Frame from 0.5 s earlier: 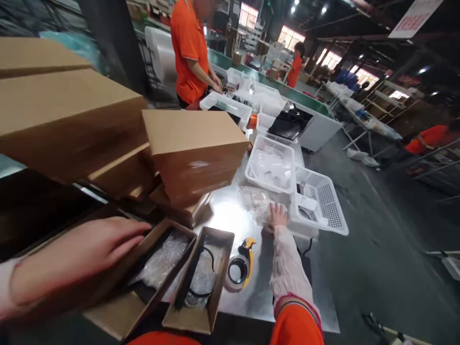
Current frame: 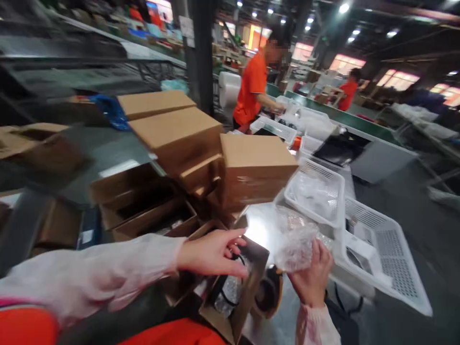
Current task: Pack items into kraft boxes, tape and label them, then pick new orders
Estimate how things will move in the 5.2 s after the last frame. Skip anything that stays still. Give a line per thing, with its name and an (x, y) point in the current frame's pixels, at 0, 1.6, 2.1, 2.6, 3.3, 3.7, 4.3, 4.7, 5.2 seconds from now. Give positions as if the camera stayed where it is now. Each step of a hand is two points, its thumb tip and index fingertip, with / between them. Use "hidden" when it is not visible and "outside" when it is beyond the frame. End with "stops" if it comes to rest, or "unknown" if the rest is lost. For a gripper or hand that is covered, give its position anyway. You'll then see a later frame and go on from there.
black paper gift bag: (345, 324) (345, 324) (345, 324) (345, 324) outside outside (274, 306) (76, 176) (120, 181)
bubble wrap piece: (296, 247) (183, 246) (201, 230) stops
bubble wrap piece: (295, 220) (295, 220) (293, 228) (301, 231) (315, 336) (298, 314) (265, 269) (84, 152) (128, 171)
right hand: (280, 256)/(294, 233) (144, 240)/(142, 213) (294, 232)/(294, 221) (290, 234)/(306, 222) (330, 338)/outside outside (291, 287)/(282, 263) (112, 172)/(124, 166) unknown

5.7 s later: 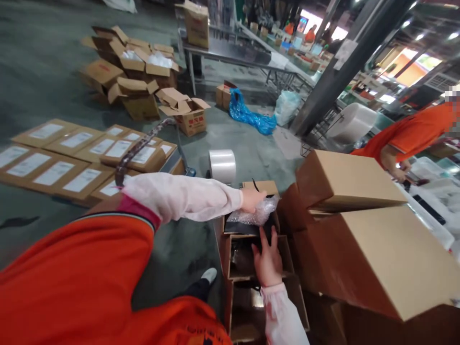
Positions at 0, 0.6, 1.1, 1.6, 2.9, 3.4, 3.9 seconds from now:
black paper gift bag: (250, 224) (248, 205) (240, 219) hidden hidden hidden hidden
left hand: (254, 214)/(262, 200) (253, 208)/(260, 203) (249, 208)/(259, 196) (249, 219)/(257, 214) (253, 215)/(257, 208) (249, 204)/(251, 205) (247, 211)/(251, 211)
right hand: (256, 244)/(260, 228) (264, 229)/(269, 226) (264, 228)/(265, 226) (264, 227)/(265, 225) (256, 220)/(253, 221) (251, 223)/(255, 231) (251, 223)/(254, 230)

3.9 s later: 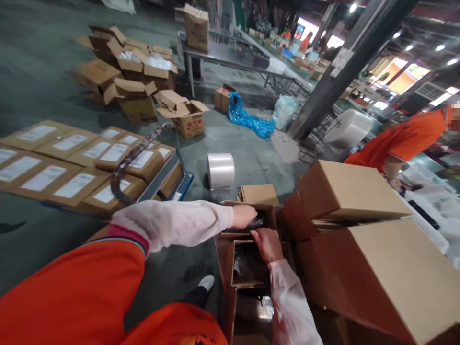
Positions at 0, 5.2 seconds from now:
left hand: (249, 219)/(252, 219) outside
right hand: (252, 231)/(256, 238) outside

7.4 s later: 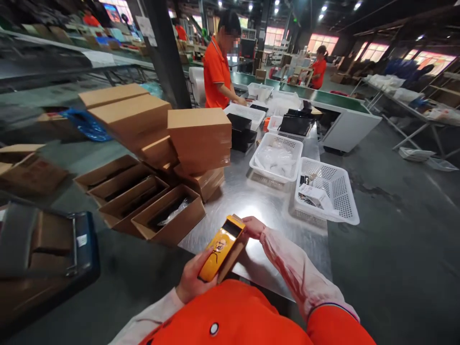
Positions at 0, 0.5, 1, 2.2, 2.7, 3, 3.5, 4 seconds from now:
yellow tape dispenser: (221, 248) (221, 245) (226, 234) (211, 286) (209, 247) (187, 279) (131, 272) hidden
small kraft box: (233, 249) (231, 239) (233, 234) hidden (237, 197) (234, 190) (231, 184) (231, 184)
left hand: (213, 267)/(213, 247) (219, 265)/(223, 241) (226, 253)/(230, 232) (217, 287)/(213, 280) (211, 263)/(203, 237) (185, 295)/(179, 265) (122, 298)/(146, 250) (150, 280)/(169, 239)
right hand: (233, 225)/(239, 227) (246, 204)/(249, 208) (232, 211)/(238, 221) unknown

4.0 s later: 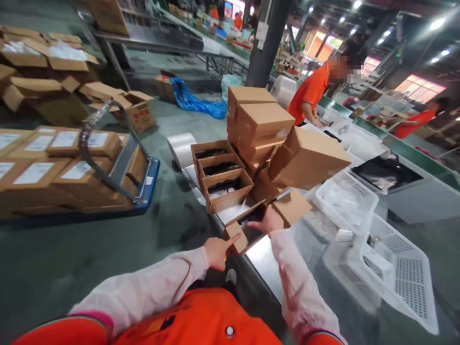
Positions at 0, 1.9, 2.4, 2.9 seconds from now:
small kraft box: (248, 226) (267, 249) (267, 256) (277, 258)
left hand: (220, 267)/(237, 236) (323, 259)/(314, 252) (316, 255)/(306, 256) unknown

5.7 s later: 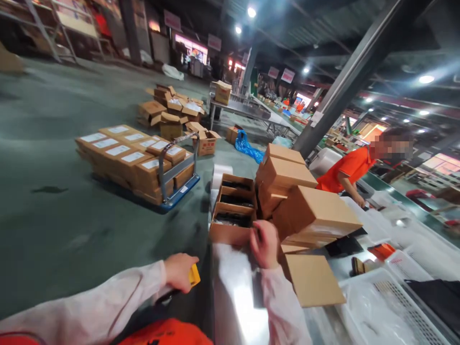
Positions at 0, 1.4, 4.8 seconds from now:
yellow tape dispenser: (191, 276) (191, 265) (256, 336)
small kraft box: (232, 226) (230, 267) hidden
left hand: (183, 291)/(198, 263) (179, 268)/(210, 257) (249, 327)/(257, 334)
right hand: (268, 230)/(269, 222) (211, 256)/(229, 268) unknown

